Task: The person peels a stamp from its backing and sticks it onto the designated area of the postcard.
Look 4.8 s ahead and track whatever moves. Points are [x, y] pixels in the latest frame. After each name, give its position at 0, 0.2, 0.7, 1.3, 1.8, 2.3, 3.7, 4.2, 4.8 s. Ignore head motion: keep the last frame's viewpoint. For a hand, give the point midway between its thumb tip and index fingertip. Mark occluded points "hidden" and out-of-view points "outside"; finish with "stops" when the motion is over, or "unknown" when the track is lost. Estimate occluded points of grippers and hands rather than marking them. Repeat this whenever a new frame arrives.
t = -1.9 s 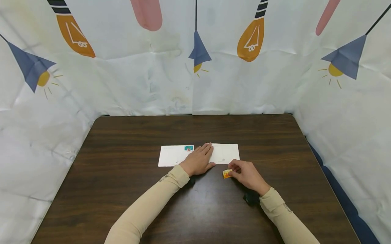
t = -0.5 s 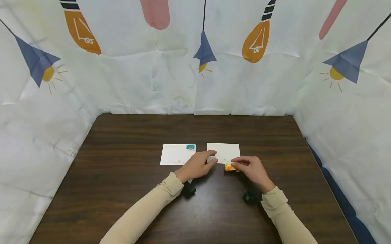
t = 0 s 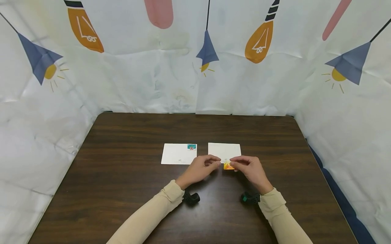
right hand: [225, 163] [224, 163] [222, 165] [222, 166] [223, 165] [226, 166] [221, 175] stops

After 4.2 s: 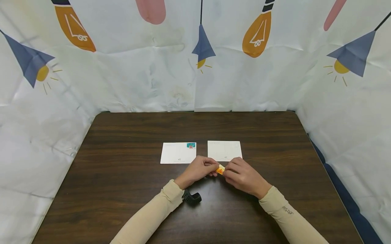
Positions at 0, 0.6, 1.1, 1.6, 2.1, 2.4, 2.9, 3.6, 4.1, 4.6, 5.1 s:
left hand: [215, 169] [212, 166] [212, 161] [216, 165] [216, 166] [215, 166] [215, 167] [215, 165] stops
right hand: [219, 179] [220, 177] [223, 171] [225, 168] [225, 166] [224, 165] [224, 164] [221, 168] [217, 170] [217, 168] [220, 165]

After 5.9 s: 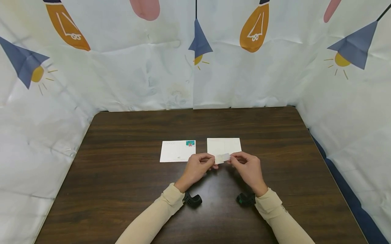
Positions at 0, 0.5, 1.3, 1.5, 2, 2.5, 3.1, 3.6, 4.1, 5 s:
small white backing paper: [225, 157] [228, 157] [227, 160] [226, 165] [225, 172] stops
right hand: [224, 159] [227, 157] [227, 161] [225, 165] [224, 172] [225, 169] [223, 164] [219, 166] stops

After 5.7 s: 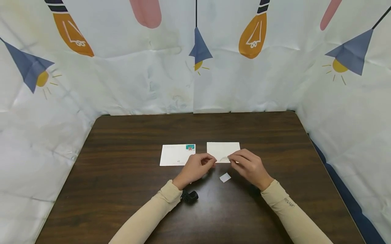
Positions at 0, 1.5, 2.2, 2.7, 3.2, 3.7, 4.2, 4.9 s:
orange and yellow stamp: [224, 159] [232, 144] stops
left hand: [210, 163] [208, 155] stops
right hand: [223, 161] [231, 143] [231, 144] [233, 143] stops

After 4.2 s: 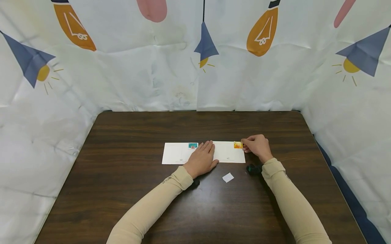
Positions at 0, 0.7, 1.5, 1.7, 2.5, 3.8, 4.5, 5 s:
right hand: [238, 143] [238, 144] [239, 143] [240, 140] [227, 154] [225, 158] unknown

